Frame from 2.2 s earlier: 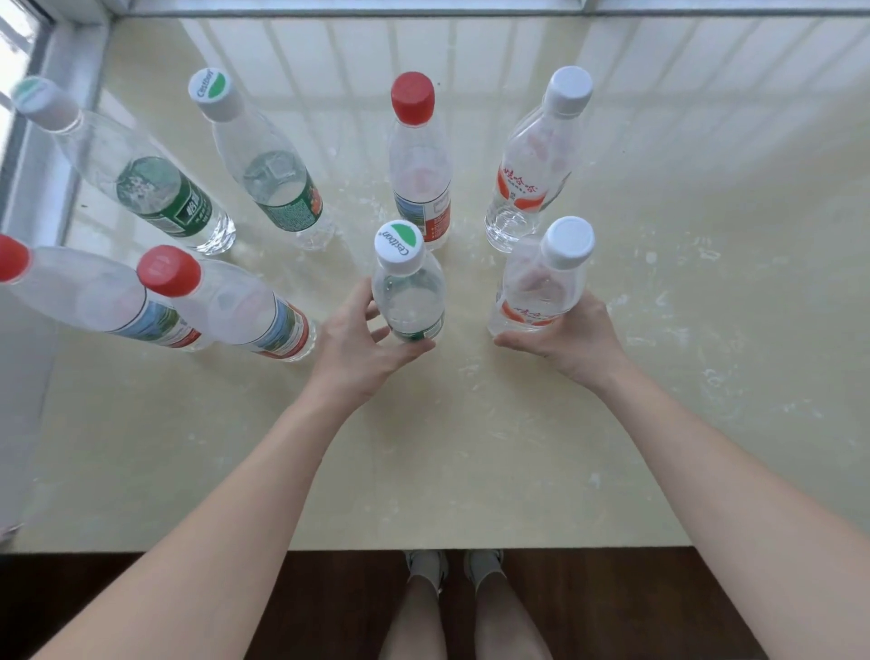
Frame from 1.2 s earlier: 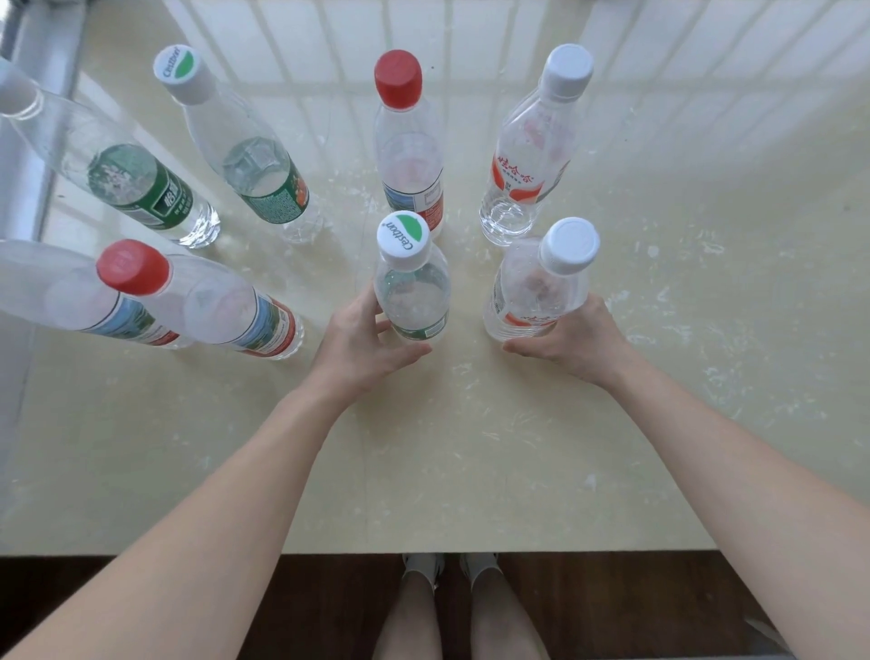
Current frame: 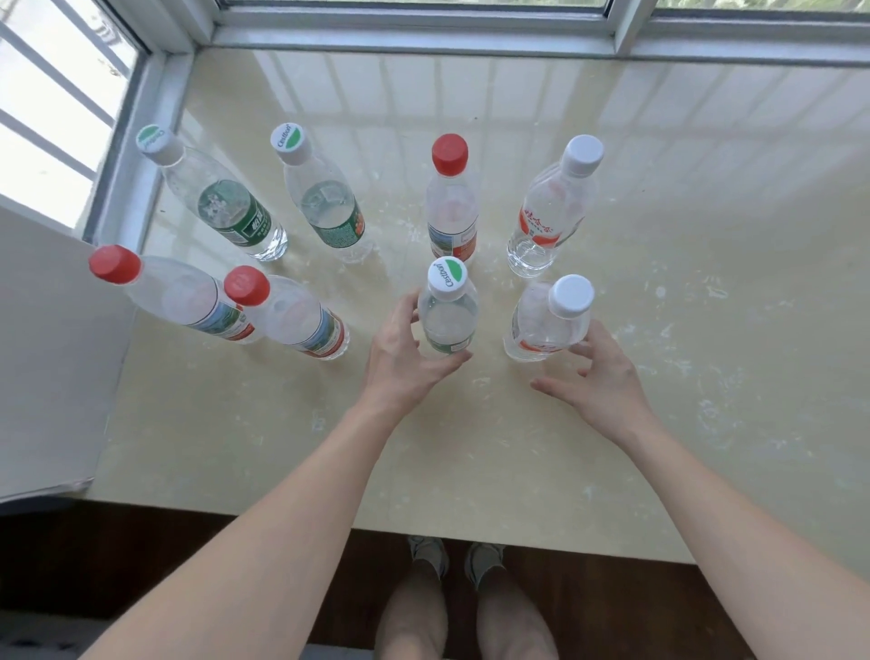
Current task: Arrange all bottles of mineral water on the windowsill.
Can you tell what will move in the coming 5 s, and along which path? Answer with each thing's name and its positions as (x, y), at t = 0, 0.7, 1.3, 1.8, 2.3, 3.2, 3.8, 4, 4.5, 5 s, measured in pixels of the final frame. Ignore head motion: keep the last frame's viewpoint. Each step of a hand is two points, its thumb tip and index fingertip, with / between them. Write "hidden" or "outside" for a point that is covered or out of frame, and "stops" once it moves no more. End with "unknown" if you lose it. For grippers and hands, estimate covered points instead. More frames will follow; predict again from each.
red-capped water bottle: (179, 295) (179, 295) (197, 289) (211, 295) (226, 304) (184, 303) stops
red-capped water bottle: (291, 316) (291, 316) (299, 301) (316, 301) (318, 312) (278, 310) stops
left hand: (469, 354)/(429, 296) (227, 391)/(195, 348) (243, 333)/(212, 294) (245, 346)/(229, 311) (249, 353)/(240, 316) (156, 230)/(125, 166) (215, 204)/(190, 157) (212, 202)/(193, 148) (208, 200)/(204, 156) (210, 200)/(205, 159)
right hand: (532, 388)/(558, 330) (314, 388)/(354, 340) (283, 338)/(315, 297) (308, 352)/(332, 316) (300, 358)/(328, 330) (288, 220)/(340, 166) (287, 195)/(317, 155) (291, 202)/(312, 151) (285, 217)/(301, 179) (282, 220)/(299, 176)

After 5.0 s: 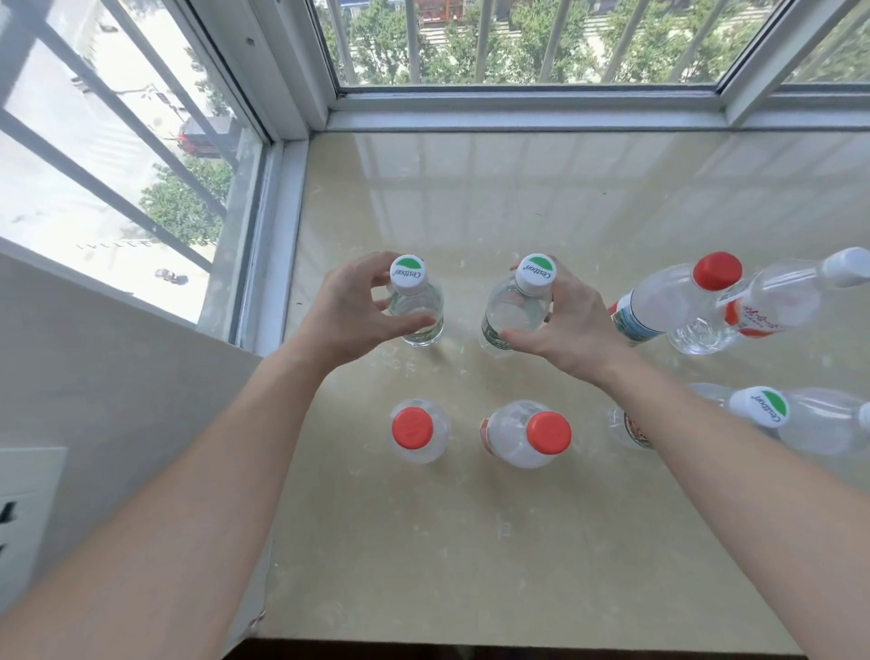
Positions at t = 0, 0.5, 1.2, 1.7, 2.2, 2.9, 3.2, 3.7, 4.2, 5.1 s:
white-capped red-label water bottle: (772, 301) (772, 301) (772, 301) (772, 301) (772, 301) (754, 306) stops
left hand: (432, 318)/(419, 273) (431, 325)/(417, 277) (508, 290)/(492, 180) (721, 337)/(699, 251) (722, 331)/(679, 271) (724, 324)/(693, 279) (712, 325)/(687, 278) (723, 322)/(696, 273) (720, 314)/(684, 272) (705, 331)/(701, 275)
right hand: (500, 331)/(510, 283) (500, 340)/(510, 273) (648, 328)/(660, 229) outside (810, 327)/(814, 271) (762, 338)/(761, 289) (761, 343)/(759, 288) (757, 341)/(761, 285) (756, 342)/(770, 285) (753, 342)/(763, 290)

